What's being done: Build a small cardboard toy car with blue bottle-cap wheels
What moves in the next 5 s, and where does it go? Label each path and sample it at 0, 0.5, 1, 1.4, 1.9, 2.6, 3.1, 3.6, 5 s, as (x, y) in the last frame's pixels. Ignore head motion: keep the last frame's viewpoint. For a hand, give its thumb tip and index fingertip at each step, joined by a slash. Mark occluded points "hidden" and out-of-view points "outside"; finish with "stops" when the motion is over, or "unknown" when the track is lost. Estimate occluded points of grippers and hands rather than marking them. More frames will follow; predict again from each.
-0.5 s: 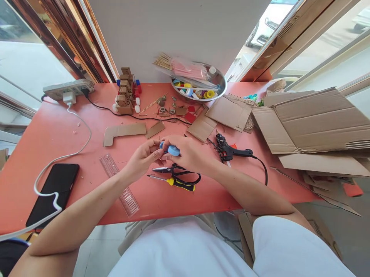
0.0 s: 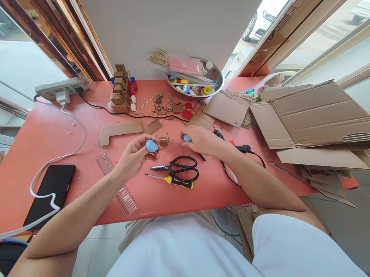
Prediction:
black-handled scissors: (176, 168) (176, 166) (199, 141) (175, 146) (167, 149) (163, 153) (162, 155) (159, 158) (169, 148)
blue bottle cap: (151, 145) (146, 140) (134, 131) (138, 122) (141, 132) (139, 136) (139, 135) (140, 136) (145, 130)
left hand: (162, 147)/(157, 144) (148, 135)/(153, 135) (134, 121)/(138, 121) (123, 88)/(142, 120) (132, 113)/(141, 130) (129, 110)/(138, 134) (130, 114)/(137, 134) (130, 115)/(136, 134) (141, 117)/(145, 133)
right hand: (184, 142)/(180, 139) (184, 170)/(175, 169) (191, 156)/(186, 156) (167, 151)/(166, 145) (164, 158)/(166, 152) (162, 158)/(164, 157) (160, 162)/(158, 162) (152, 162)/(161, 172) (168, 157)/(166, 154)

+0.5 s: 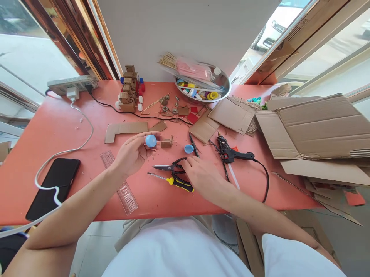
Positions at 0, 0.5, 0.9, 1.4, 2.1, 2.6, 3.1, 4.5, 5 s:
black-handled scissors: (178, 168) (205, 145) (179, 149) (171, 150) (167, 154) (165, 156) (163, 158) (172, 150) (173, 149)
blue bottle cap: (151, 141) (139, 130) (144, 123) (147, 132) (145, 136) (145, 135) (146, 136) (152, 131) (153, 129)
left hand: (153, 136)/(158, 136) (140, 121)/(144, 121) (134, 89)/(148, 121) (142, 113)/(147, 131) (139, 110)/(144, 134) (139, 114)/(142, 134) (138, 115)/(142, 134) (150, 118)/(151, 134) (153, 116)/(155, 130)
right hand: (185, 172)/(177, 171) (197, 159)/(190, 159) (171, 153)/(169, 147) (167, 159)/(169, 153) (165, 159)/(167, 158) (163, 163)/(161, 163) (156, 162)/(163, 173) (171, 159)/(169, 156) (171, 156)/(172, 153)

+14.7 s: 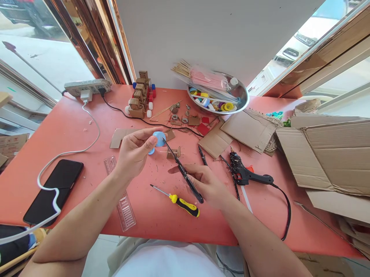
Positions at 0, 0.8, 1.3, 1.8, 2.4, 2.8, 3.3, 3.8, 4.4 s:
black-handled scissors: (183, 171) (187, 173) (184, 168) (181, 168) (184, 171) (185, 162) (184, 160) (225, 148) (210, 147)
left hand: (160, 136)/(162, 130) (158, 139)/(163, 131) (158, 135)/(159, 127) (160, 134)/(158, 127) (168, 141)/(160, 131) (159, 134)/(159, 127) (165, 139)/(162, 134) (163, 137)/(161, 128) (166, 139)/(157, 129)
right hand: (177, 174)/(168, 181) (193, 175)/(169, 199) (184, 175)/(177, 194) (172, 172)/(171, 178) (176, 196)/(181, 180) (182, 174)/(180, 167) (180, 166)/(181, 168) (241, 139)/(191, 152) (202, 150)/(212, 156)

